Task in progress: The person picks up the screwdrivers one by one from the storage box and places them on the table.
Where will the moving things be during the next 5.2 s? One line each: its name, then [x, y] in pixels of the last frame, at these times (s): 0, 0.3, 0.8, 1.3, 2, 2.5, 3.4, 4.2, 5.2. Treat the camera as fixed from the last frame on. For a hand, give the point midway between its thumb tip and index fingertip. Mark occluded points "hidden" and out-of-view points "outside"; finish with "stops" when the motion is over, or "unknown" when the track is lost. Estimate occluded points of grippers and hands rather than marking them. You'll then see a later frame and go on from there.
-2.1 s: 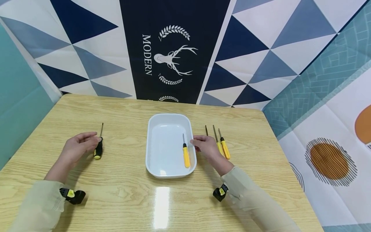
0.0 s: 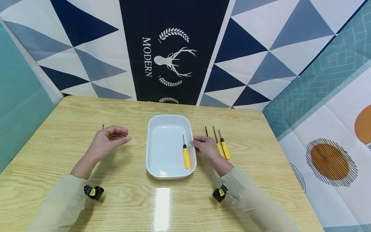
left hand: [134, 135] [139, 135] [149, 136] [159, 137] [167, 139] [175, 140] [185, 145] [190, 145] [191, 145]

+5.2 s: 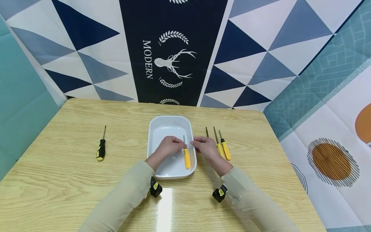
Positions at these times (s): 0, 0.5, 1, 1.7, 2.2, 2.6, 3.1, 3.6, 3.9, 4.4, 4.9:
yellow-handled screwdriver: [186, 153] [186, 153] [186, 153] [187, 153] [187, 153] [188, 153] [188, 153] [188, 151] [186, 150] [182, 145] [180, 145]

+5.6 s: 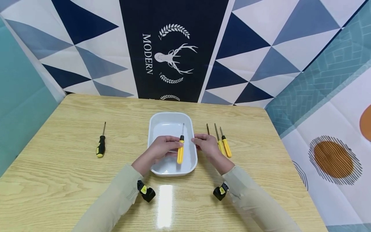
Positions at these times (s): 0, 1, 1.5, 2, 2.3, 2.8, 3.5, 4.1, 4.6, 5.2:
yellow-handled screwdriver: [181, 146] [175, 142] [168, 140] [158, 139] [149, 139] [138, 140] [121, 139] [113, 138] stops
left hand: [188, 143] [182, 139] [174, 138] [164, 137] [155, 135] [143, 136] [127, 135] [120, 134] stops

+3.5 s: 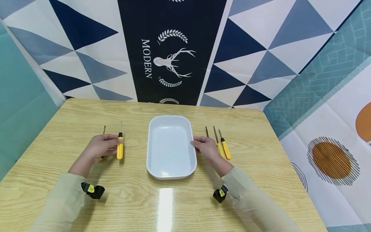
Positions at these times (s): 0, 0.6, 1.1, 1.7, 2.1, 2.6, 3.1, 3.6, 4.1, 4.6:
yellow-handled screwdriver: [121, 142] [113, 141] [113, 142] [113, 143] [115, 143] [117, 143] stops
left hand: [127, 138] [120, 137] [119, 139] [120, 140] [122, 141] [123, 141] [124, 142] [124, 144] [120, 144] [118, 142]

